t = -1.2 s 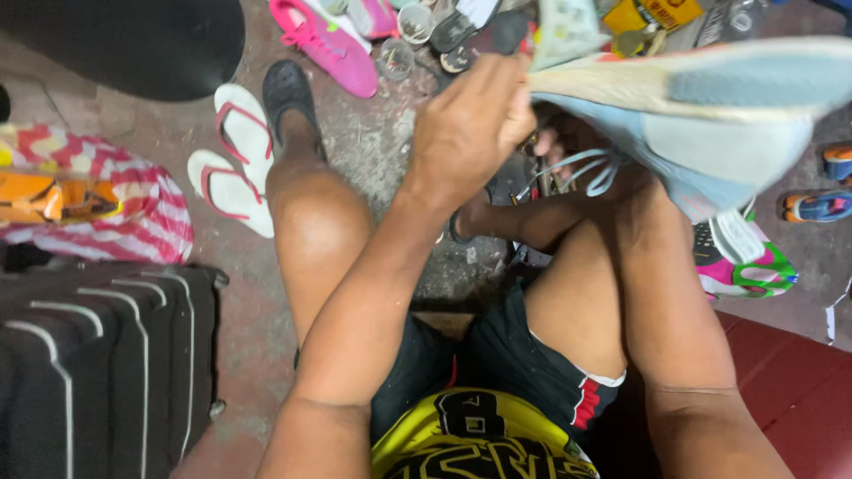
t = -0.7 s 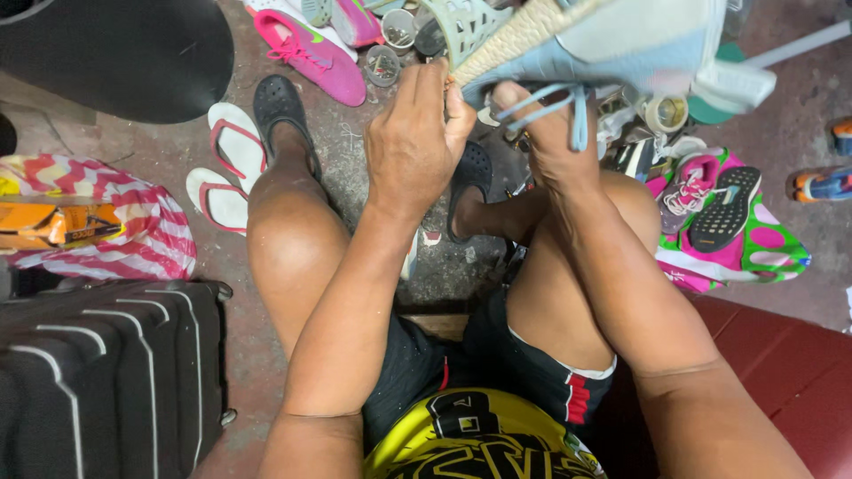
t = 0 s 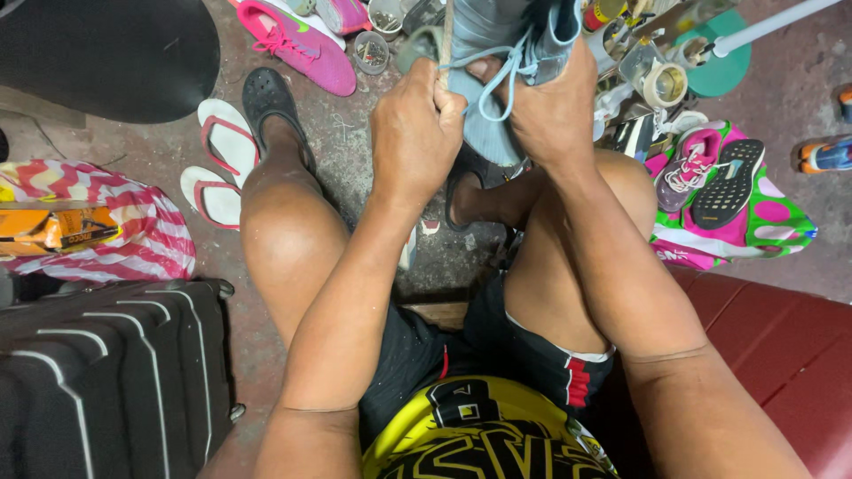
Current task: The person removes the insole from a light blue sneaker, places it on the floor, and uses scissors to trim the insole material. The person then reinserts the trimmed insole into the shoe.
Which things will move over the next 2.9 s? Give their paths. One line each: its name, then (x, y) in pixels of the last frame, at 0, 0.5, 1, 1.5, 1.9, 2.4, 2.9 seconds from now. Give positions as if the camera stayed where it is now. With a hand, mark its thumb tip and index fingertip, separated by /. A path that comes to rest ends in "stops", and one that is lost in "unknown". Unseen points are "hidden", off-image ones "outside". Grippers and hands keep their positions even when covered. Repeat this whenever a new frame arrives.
light blue sneaker: (503, 56) (537, 69) (521, 94) (509, 113) (517, 115) (535, 91) (521, 92)
left hand: (442, 87)/(435, 82) (472, 91)/(469, 98) (468, 112)/(463, 115) (463, 127)/(466, 128) (466, 120)/(476, 121) (499, 148)/(493, 78) (478, 142)/(475, 91)
right hand: (476, 66)/(511, 36) (516, 68)/(537, 53) (503, 86)/(537, 53) (492, 98)/(517, 65) (499, 83)/(518, 65) (547, 37)/(556, 32) (521, 44)/(541, 31)

